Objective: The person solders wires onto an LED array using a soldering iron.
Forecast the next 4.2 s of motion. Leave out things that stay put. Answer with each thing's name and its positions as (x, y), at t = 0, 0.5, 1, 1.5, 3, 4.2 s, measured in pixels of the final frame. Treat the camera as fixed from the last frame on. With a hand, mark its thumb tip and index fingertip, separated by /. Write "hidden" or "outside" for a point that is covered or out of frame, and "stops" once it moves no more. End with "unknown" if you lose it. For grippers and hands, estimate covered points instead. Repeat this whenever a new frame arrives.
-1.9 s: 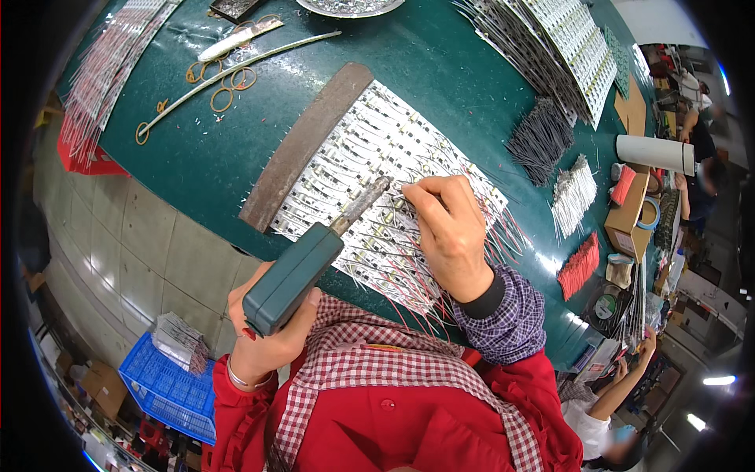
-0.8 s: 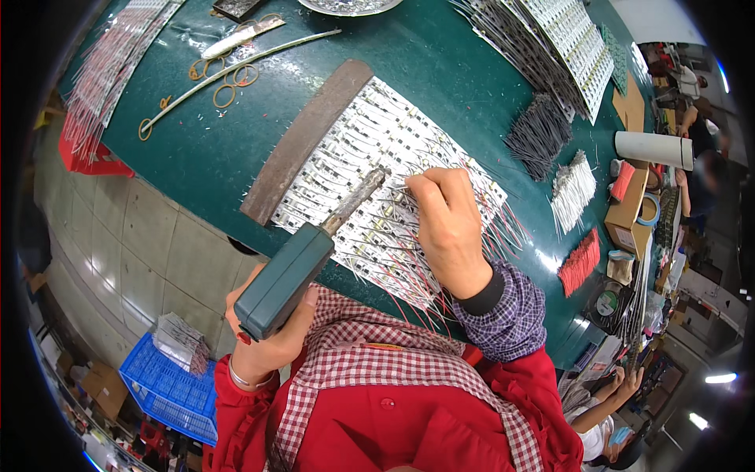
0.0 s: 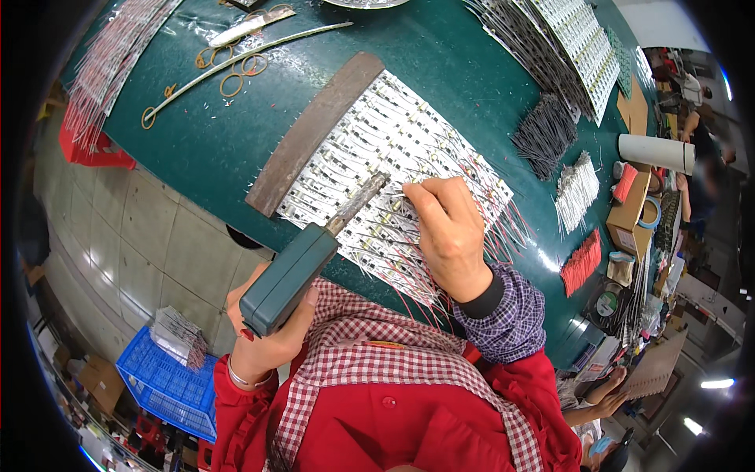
green soldering gun: (302, 267) (306, 268) (300, 273) (303, 270) (292, 281) (285, 289)
small bunch of white wires: (401, 191) (399, 194) (399, 192) hidden (392, 202) (393, 206)
left hand: (308, 295)/(304, 274) (311, 295)/(306, 275) (310, 295)/(304, 279) (310, 296)/(305, 278) (302, 305)/(294, 282) (298, 312)/(290, 292)

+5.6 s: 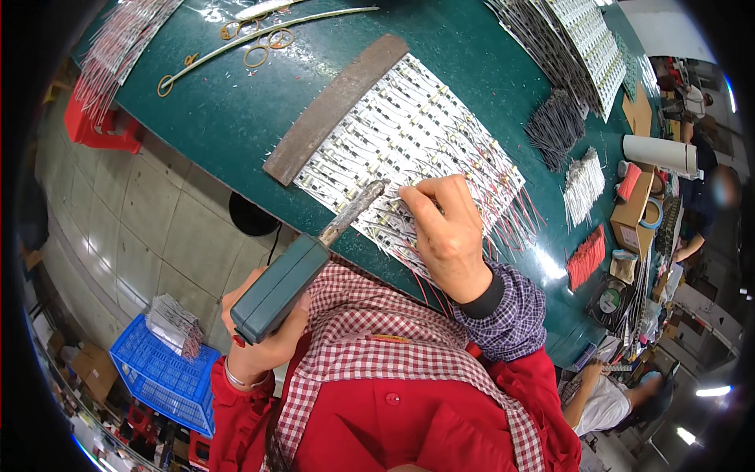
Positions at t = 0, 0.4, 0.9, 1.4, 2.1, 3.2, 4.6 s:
green soldering gun: (293, 276) (290, 280) (298, 281) (287, 286) (286, 293) (281, 296) (284, 304)
small bunch of white wires: (398, 194) (392, 203) (392, 203) (390, 201) (383, 212) (383, 210) hidden
left hand: (301, 301)/(297, 283) (298, 305)/(292, 285) (304, 306)/(296, 291) (296, 307)/(290, 292) (294, 314)/(289, 296) (293, 318)/(285, 302) (295, 326)/(289, 312)
right hand: (420, 214)/(407, 192) (416, 222)/(401, 201) (415, 222)/(401, 201) (413, 221)/(398, 200) (407, 228)/(391, 210) (405, 230)/(394, 209) unknown

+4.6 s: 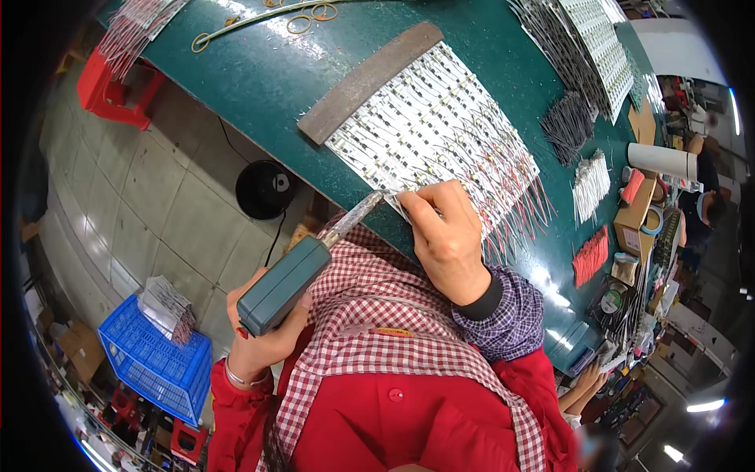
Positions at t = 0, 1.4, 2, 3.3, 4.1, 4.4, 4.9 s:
green soldering gun: (295, 275) (307, 262) (251, 202) (342, 122) hidden (66, 96) (181, 91)
white LED array panel: (436, 138) (436, 138) (436, 138) (474, 204) stops
rusty flat metal bar: (367, 78) (367, 78) (367, 78) (425, 133) stops
small bunch of white wires: hidden (401, 187) (417, 181) hidden (596, 190) hidden hidden
left hand: (304, 300)/(299, 284) (313, 287)/(310, 269) (279, 238)/(258, 191) (357, 167)/(348, 118) (64, 125)/(73, 75) unknown

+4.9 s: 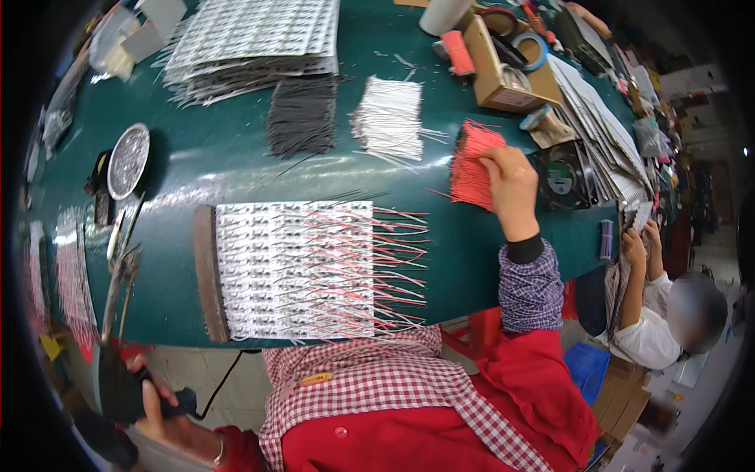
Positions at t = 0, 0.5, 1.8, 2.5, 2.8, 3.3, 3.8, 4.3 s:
green soldering gun: (116, 366) (161, 337) (237, 300) (249, 299) (242, 311) (246, 318) stops
small bunch of red wires: (480, 158) (429, 139) (291, 218) (289, 219) (288, 219) (287, 230) stops
left hand: (147, 388)/(122, 356) (190, 357)/(158, 328) (250, 320)/(241, 308) (256, 319)/(245, 308) (253, 329)/(244, 314) (255, 337)/(244, 321) (260, 337)/(251, 323) (259, 336)/(249, 325)
right hand: (485, 159)/(488, 156) (460, 144)/(444, 128) (313, 224)/(291, 211) (310, 225)/(290, 209) (310, 225)/(290, 209) (307, 237)/(288, 221) unknown

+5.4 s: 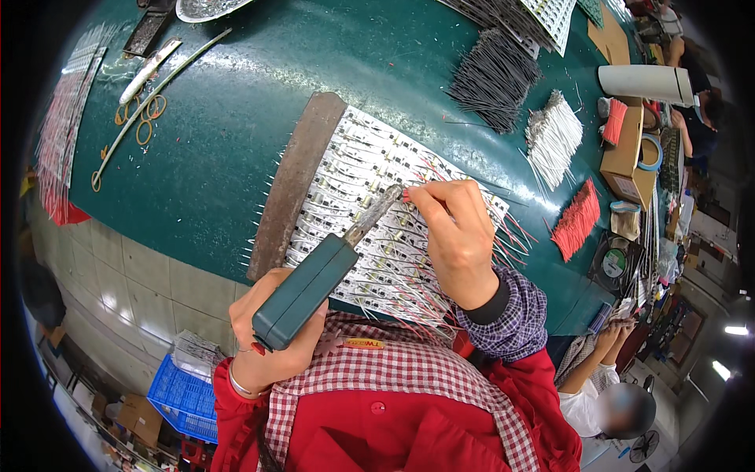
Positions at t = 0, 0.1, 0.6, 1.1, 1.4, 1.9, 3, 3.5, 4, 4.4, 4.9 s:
green soldering gun: (317, 278) (320, 280) (301, 286) (308, 292) (313, 293) (297, 301) (293, 311) (296, 316) (304, 317) (292, 321) (292, 324)
small bunch of red wires: (407, 196) (407, 196) (408, 198) (402, 211) (401, 210) (403, 212) (394, 224) (388, 236) (388, 237) (388, 236) (384, 250)
left hand: (315, 305)/(312, 286) (316, 304)/(313, 286) (311, 311)/(302, 292) (310, 317)/(305, 297) (311, 316)/(306, 296) (305, 324)/(299, 303) (301, 332)/(295, 313) (302, 334)/(295, 316) (305, 336)/(300, 317) (300, 341)/(294, 324) (297, 346)/(290, 325)
right hand: (427, 216)/(420, 189) (426, 215)/(419, 189) (427, 218)/(417, 191) (422, 231)/(412, 205) (418, 229)/(411, 204) (419, 232)/(411, 207) (413, 242)/(405, 218) (411, 253)/(400, 231) (410, 253)/(397, 231) (409, 254)/(398, 231) (408, 264)/(393, 246)

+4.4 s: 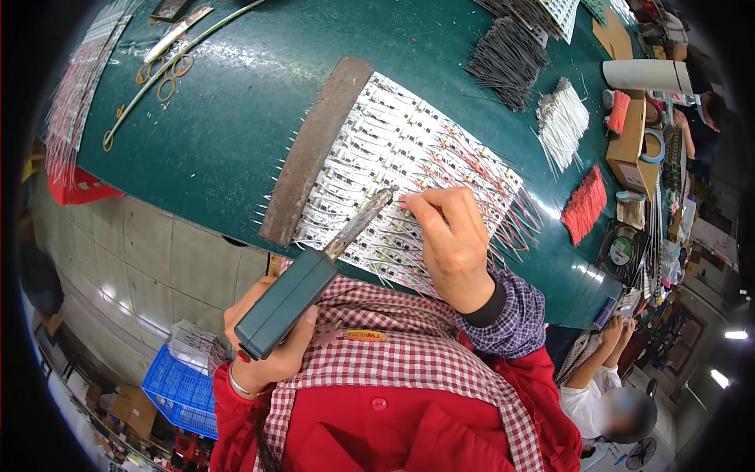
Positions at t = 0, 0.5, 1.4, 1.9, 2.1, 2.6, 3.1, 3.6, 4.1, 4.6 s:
green soldering gun: (298, 291) (298, 296) (296, 302) (292, 305) (296, 307) (303, 307) (290, 310) (293, 316) (298, 314) (288, 319)
small bunch of red wires: (403, 204) (400, 217) (396, 216) (395, 228) (392, 230) (391, 230) (390, 227) (385, 241) (383, 241) (383, 247)
left hand: (306, 315)/(301, 295) (302, 320)/(297, 297) (304, 325)/(300, 306) (300, 329)/(294, 309) (302, 328)/(296, 309) (305, 327)/(299, 309) (299, 334)/(292, 314) (300, 336)/(292, 318) (305, 334)/(297, 319) (297, 340)/(290, 320)
right hand: (423, 224)/(414, 198) (422, 234)/(409, 210) (415, 235)/(405, 211) (417, 243)/(403, 222) (410, 240)/(398, 227) (412, 246)/(399, 226) (409, 242)/(400, 222) (406, 255)/(392, 238) stops

